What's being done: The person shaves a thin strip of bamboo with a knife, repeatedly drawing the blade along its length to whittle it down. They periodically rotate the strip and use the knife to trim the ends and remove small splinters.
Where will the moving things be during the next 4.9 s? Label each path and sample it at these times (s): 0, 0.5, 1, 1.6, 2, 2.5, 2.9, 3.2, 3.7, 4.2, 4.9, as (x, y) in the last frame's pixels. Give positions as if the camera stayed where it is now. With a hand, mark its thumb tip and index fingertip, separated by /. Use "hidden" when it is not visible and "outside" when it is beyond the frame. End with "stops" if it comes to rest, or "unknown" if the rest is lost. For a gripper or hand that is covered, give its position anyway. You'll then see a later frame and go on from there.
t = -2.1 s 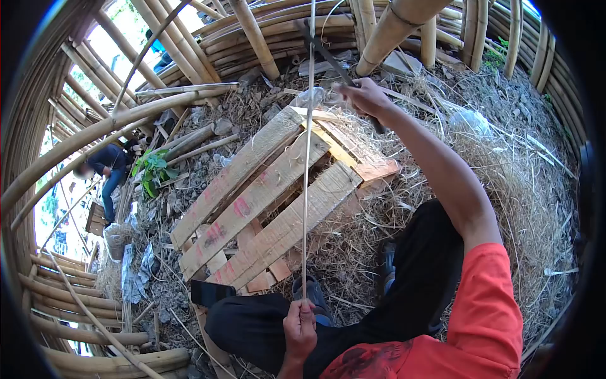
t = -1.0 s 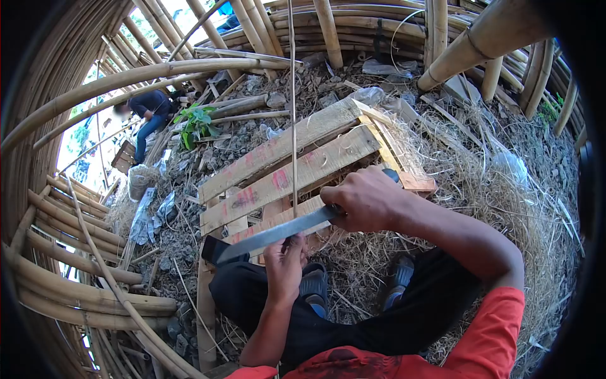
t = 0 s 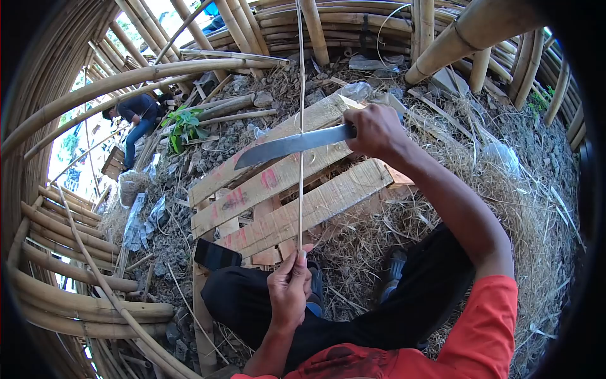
long steel knife with black handle: (317, 139) (331, 119) (318, 131) (329, 120) (298, 190) (302, 125) (296, 120) (294, 192) (311, 113) (331, 92) (306, 95)
long thin bamboo strip: (302, 156) (306, 162) (305, 167) (290, 180) (278, 182) (290, 189) (274, 184) (273, 186) (303, 192) (306, 199) (288, 205)
left hand: (301, 256)/(309, 247) (300, 276)/(310, 268) (299, 287)/(307, 279) (289, 302)/(297, 294) (288, 303)/(293, 293) (290, 305)/(296, 296) (288, 305)/(294, 297) (294, 307)/(301, 299) (302, 319)/(305, 310) (299, 337)/(303, 327) (277, 234)/(295, 239)
right hand: (355, 136)/(354, 129) (366, 120)/(366, 115) (349, 127)/(348, 123) (359, 119)/(364, 110) (326, 167)/(332, 167) (326, 139)/(332, 140) (328, 145)/(334, 144) (322, 134)/(327, 135) (345, 113)/(349, 102) (361, 97)/(363, 89) (349, 105)/(351, 100)

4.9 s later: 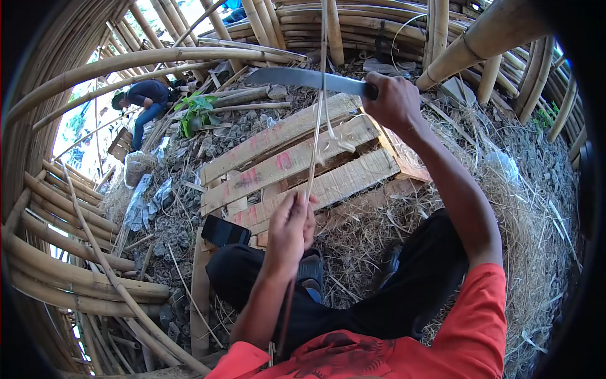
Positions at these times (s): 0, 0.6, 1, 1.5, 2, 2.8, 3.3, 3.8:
long steel knife with black handle: (331, 82) (359, 84) (370, 84) (383, 87) (415, 95) (473, 110) (332, 160) (324, 173)
long thin bamboo strip: (312, 171) (320, 172) (320, 171) (319, 179) (326, 201) (313, 170) (320, 167) (305, 170)
left hand: (301, 195)/(315, 203) (299, 236)/(306, 249) (291, 262)/(298, 274) (281, 287)/(286, 298) (273, 314)/(275, 323) (277, 241)/(281, 251) (306, 215)/(316, 218) (301, 217)/(307, 210)
right hand: (368, 95)/(369, 91) (391, 94)/(395, 88) (393, 96)/(396, 91) (403, 97)/(406, 97) (431, 103)/(431, 102) (462, 127)/(467, 122) (363, 153)/(370, 149) (352, 151)/(357, 146)

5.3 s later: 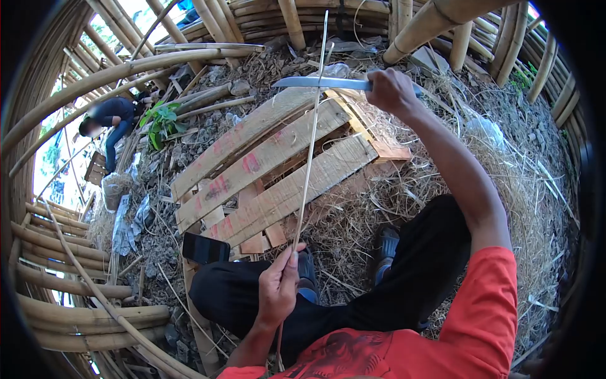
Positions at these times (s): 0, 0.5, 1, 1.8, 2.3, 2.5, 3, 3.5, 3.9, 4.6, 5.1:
long steel knife with black handle: (345, 83) (349, 64) (437, 68) (351, 61) (274, 213) (281, 166) (307, 103) (300, 122) (322, 79) (389, 57) (321, 90)
long thin bamboo strip: (307, 185) (300, 187) (285, 196) (264, 201) (271, 196) (283, 194) (300, 186) (308, 190) (313, 191) (347, 186) (320, 183)
left hand: (294, 261)/(300, 247) (281, 326)/(285, 313) (262, 341)/(266, 331) (265, 234)/(277, 233) (276, 237)/(282, 231) (286, 245)/(291, 245) (295, 260)/(301, 262) (294, 288)/(299, 288) (298, 308)/(305, 307) (301, 313)/(302, 312) (298, 286)/(306, 288)
right hand: (374, 92)/(375, 90) (372, 73)/(376, 73) (435, 83)/(440, 81) (380, 102)/(386, 96) (315, 196)/(314, 180) (327, 152)/(326, 151) (342, 121)/(345, 120) (342, 126)/(345, 126) (361, 90)/(361, 91) (372, 70)/(369, 82) (334, 117)/(335, 132)

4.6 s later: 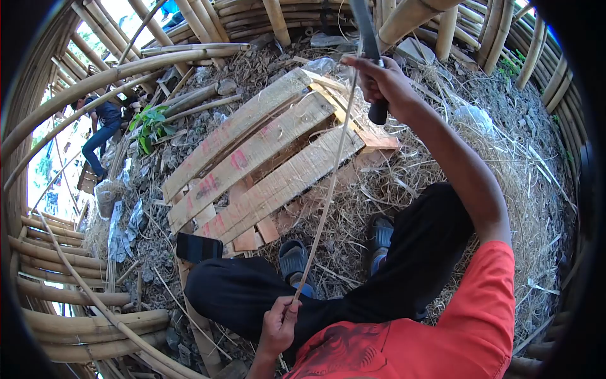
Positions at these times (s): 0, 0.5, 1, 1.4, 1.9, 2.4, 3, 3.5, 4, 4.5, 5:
long steel knife with black handle: (369, 45) (302, 81) (286, 83) (276, 119) (289, 85) (272, 108) (283, 88) (287, 91) (276, 132) (301, 79) (271, 166)
long thin bamboo strip: (334, 175) (306, 173) (297, 164) (289, 167) (300, 165) (300, 168) (299, 172) (294, 173) (290, 176) (299, 177) (276, 188)
left hand: (296, 305)/(297, 304) (290, 277)/(299, 280) (284, 268)/(297, 274) (285, 266)/(296, 272) (290, 273)/(294, 275) (291, 276)/(299, 284) (291, 274)/(299, 284) (288, 268)/(297, 278) (286, 253)/(296, 264) (279, 277)/(289, 289) (273, 256)/(282, 269)
right hand: (352, 59)/(350, 71) (315, 105)/(318, 121) (309, 96)/(316, 125) (298, 119)/(316, 148) (315, 89)/(323, 129) (300, 114)/(312, 144) (300, 104)/(319, 137) (300, 107)/(322, 140) (295, 137)/(322, 163) (320, 85)/(332, 121) (291, 159)/(307, 170)

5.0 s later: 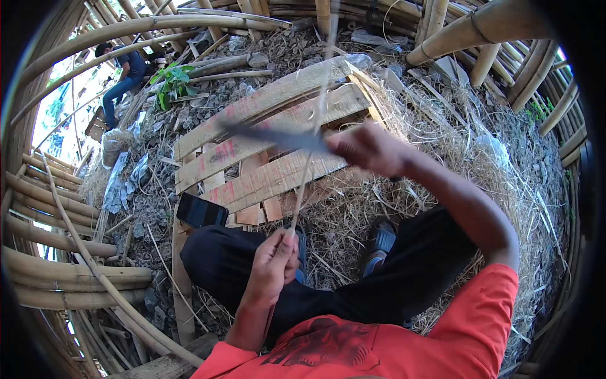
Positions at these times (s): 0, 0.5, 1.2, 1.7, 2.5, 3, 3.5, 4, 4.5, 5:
long steel knife with black handle: (308, 142) (330, 74) (318, 114) (327, 106) (348, 72) (344, 73) (287, 181) (331, 125) (318, 149) (335, 125)
long thin bamboo strip: (307, 166) (312, 158) (307, 157) (304, 156) (317, 157) (314, 153) (309, 147) (329, 148) (313, 152) (330, 148)
left hand: (289, 233)/(294, 249) (296, 225)/(300, 235) (296, 226)/(298, 235) (295, 222)/(296, 230) (298, 222)/(299, 231) (298, 220)/(301, 230) (299, 212)/(303, 226) (312, 230)/(314, 239) (304, 231)/(310, 240) (310, 233)/(315, 244)
right hand: (332, 140)/(340, 155) (345, 89)/(352, 118) (338, 110)/(350, 136) (341, 103)/(354, 125) (346, 100)/(359, 126) (343, 104)/(353, 124) (324, 182)/(333, 170) (354, 122)/(361, 127) (352, 127)/(358, 131) (361, 128)/(363, 130)

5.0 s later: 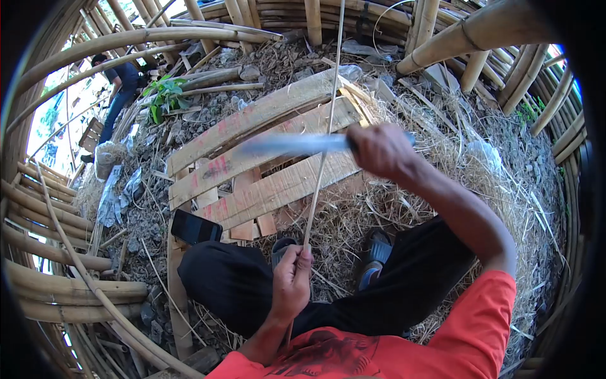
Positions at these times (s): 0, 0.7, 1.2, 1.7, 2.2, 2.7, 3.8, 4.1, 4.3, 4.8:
long steel knife with black handle: (327, 142) (316, 140) (340, 109) (364, 107) (382, 74) (297, 184) (353, 98) (377, 77) (314, 171) (306, 165)
long thin bamboo strip: (322, 166) (308, 185) (317, 182) (313, 176) (349, 169) (319, 173) (313, 180) (318, 184) (306, 182) (301, 188)
left hand: (304, 250)/(309, 261) (300, 239)/(308, 250) (307, 253)/(313, 263) (306, 251)/(313, 262) (320, 257)/(322, 262) (313, 209)/(323, 212) (309, 215)/(315, 202) (300, 237)/(304, 223) (299, 222)/(305, 217) (297, 228)/(305, 220)
right hand: (352, 144)/(355, 145) (344, 144)/(347, 147) (354, 121)/(362, 128) (364, 113)/(367, 123) (364, 97)/(358, 116) (337, 191)/(342, 181) (382, 98)/(385, 99) (395, 96)/(398, 100) (352, 158)/(356, 157) (347, 149)/(343, 145)

